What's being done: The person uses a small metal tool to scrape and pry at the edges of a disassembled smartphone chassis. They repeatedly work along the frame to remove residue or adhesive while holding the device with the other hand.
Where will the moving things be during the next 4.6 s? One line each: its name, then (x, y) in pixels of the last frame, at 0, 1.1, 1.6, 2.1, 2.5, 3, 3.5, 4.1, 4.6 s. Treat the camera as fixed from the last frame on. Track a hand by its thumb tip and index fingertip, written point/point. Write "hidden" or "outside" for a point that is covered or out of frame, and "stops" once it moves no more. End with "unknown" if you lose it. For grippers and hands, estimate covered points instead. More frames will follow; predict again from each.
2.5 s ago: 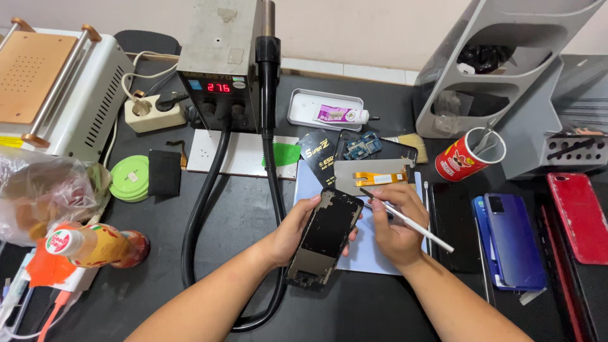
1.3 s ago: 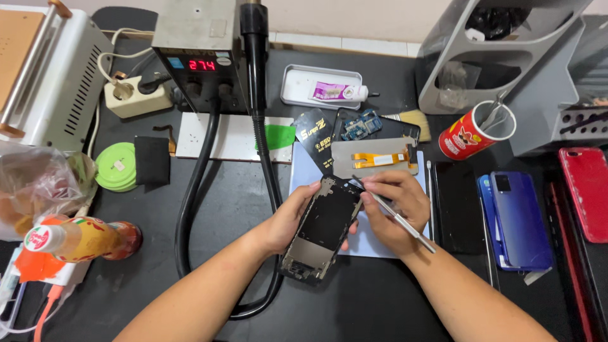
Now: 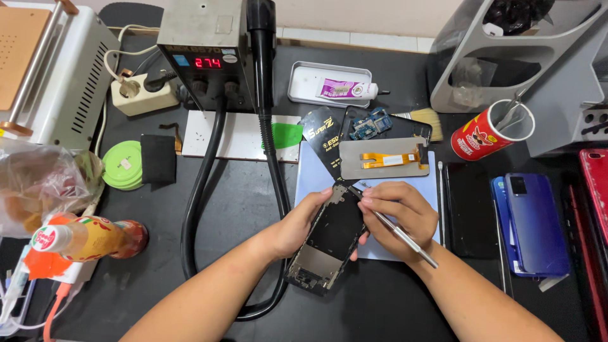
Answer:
silver metal scraping knife: (395, 229) (401, 233) (396, 234) (394, 231) (431, 206) (411, 203) (420, 199) (409, 207) (408, 215)
right hand: (360, 205)/(368, 199) (361, 202)/(372, 200) (360, 210)/(367, 203) (359, 207)/(364, 203) (401, 180)/(402, 175) (395, 178)/(397, 155) (389, 180)/(388, 169) (377, 188)/(385, 182) (371, 197)/(378, 192)

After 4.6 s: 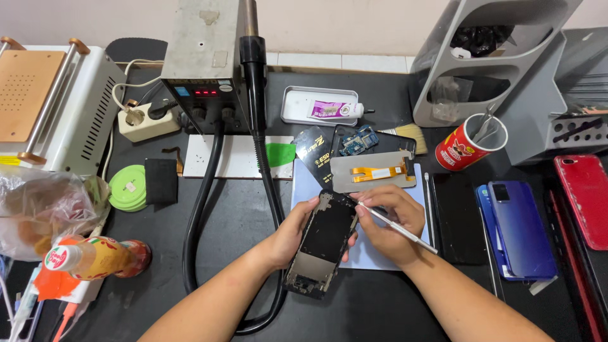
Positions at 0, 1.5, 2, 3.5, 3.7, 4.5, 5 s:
black smartphone chassis: (322, 243) (322, 245) (324, 241) (318, 230) (318, 230) (319, 232) (318, 235)
silver metal scraping knife: (394, 225) (393, 219) (428, 237) (397, 230) (401, 231) (403, 234) (400, 238)
left hand: (316, 197)/(354, 217) (314, 199)/(353, 222) (314, 195)/(359, 216) (303, 185)/(344, 199) (304, 185)/(346, 200) (306, 187)/(349, 204) (305, 189)/(348, 207)
right hand: (359, 209)/(365, 204) (363, 203)/(366, 202) (405, 203)/(401, 187) (367, 219)/(379, 210) (370, 222)/(381, 211) (375, 227)/(380, 213) (378, 228)/(378, 217)

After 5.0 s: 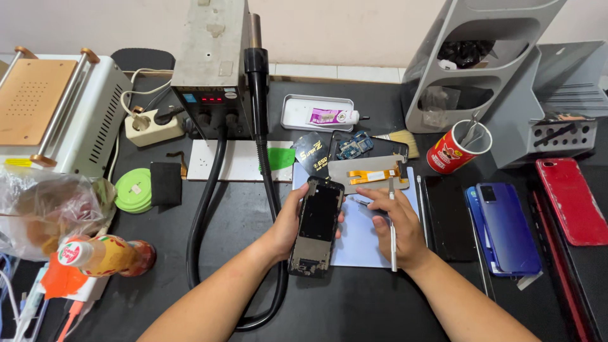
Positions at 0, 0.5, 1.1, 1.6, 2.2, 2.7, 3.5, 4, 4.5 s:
black smartphone chassis: (316, 227) (316, 225) (317, 226) (319, 231) (316, 226) (315, 220) (322, 243) (324, 239) (316, 231)
silver metal scraping knife: (392, 225) (384, 224) (396, 225) (377, 223) (375, 224) (381, 224) (386, 223) (394, 223) (389, 224)
left hand: (305, 184)/(344, 200) (303, 183)/(342, 199) (305, 183)/(345, 200) (308, 189)/(343, 204) (304, 186)/(340, 199) (295, 181)/(339, 191) (320, 202)/(352, 221) (320, 200)/(353, 218) (297, 188)/(344, 202)
right hand: (372, 216)/(372, 207) (365, 217)/(366, 205) (387, 208)/(372, 201) (352, 208)/(364, 210) (347, 212)/(366, 216) (355, 212)/(369, 213) (353, 211)/(377, 213) (384, 210)/(381, 205) (368, 201)/(365, 188)

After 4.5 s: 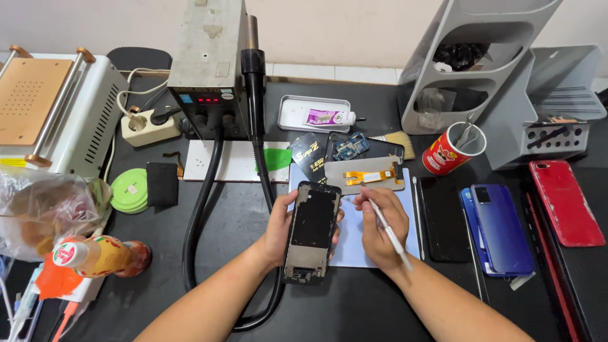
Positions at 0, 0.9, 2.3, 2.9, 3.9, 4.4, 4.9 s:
black smartphone chassis: (313, 233) (319, 243) (320, 247) (318, 240) stops
silver metal scraping knife: (386, 226) (383, 232) (384, 237) (391, 230) (406, 211) (401, 211) (399, 210)
left hand: (294, 189)/(341, 204) (310, 199)/(347, 216) (315, 202)/(350, 227) (307, 196)/(347, 214) stops
right hand: (365, 203)/(362, 190) (352, 211)/(360, 209) (352, 221)/(361, 214) (365, 206)/(367, 206) (367, 201)/(371, 194) (362, 204)/(367, 196) (362, 205)/(365, 198)

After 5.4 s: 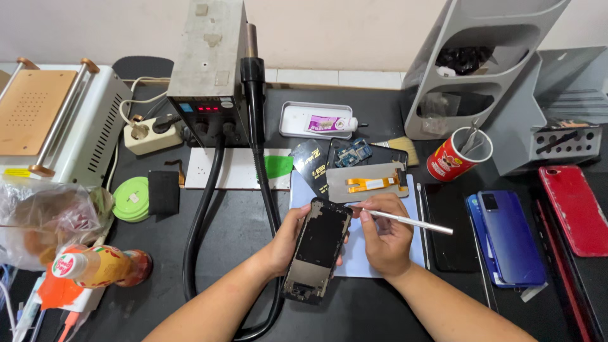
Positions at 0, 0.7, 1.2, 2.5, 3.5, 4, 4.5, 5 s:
black smartphone chassis: (318, 250) (317, 250) (315, 252) (314, 258) stops
silver metal scraping knife: (402, 219) (397, 224) (376, 244) (374, 247) stops
left hand: (307, 204)/(346, 219) (308, 206)/(346, 221) (311, 209)/(344, 226) (315, 207)/(350, 243) (315, 208)/(348, 245) (319, 211)/(350, 251) (320, 211)/(349, 251) (316, 211)/(348, 244)
right hand: (363, 214)/(367, 205) (357, 214)/(364, 207) (347, 222)/(354, 218) (343, 226)/(348, 222) (344, 229)/(347, 224) stops

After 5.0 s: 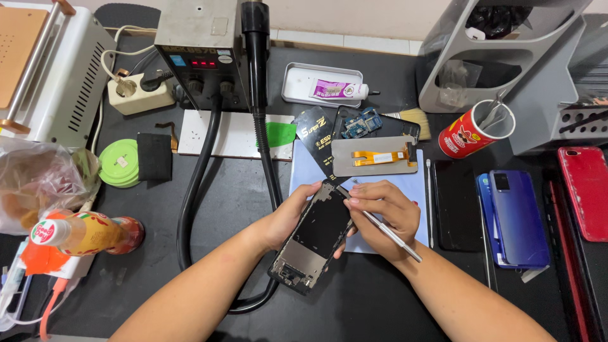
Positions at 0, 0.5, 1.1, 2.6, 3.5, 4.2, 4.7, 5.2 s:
silver metal scraping knife: (382, 226) (382, 224) (384, 228) (384, 229) (403, 224) (380, 232) (372, 240) (394, 227)
left hand: (319, 183)/(352, 219) (320, 182)/(353, 219) (323, 184)/(352, 235) (323, 184)/(351, 230) (320, 178)/(360, 211) (333, 195)/(347, 243) (336, 196)/(346, 245) (320, 175)/(361, 210)
right hand: (347, 205)/(352, 201) (346, 202)/(351, 199) (347, 204)/(354, 201) (346, 208)/(353, 203) (377, 205)/(370, 191) (345, 198)/(349, 194) (348, 198)/(352, 196) (380, 190)/(376, 196)

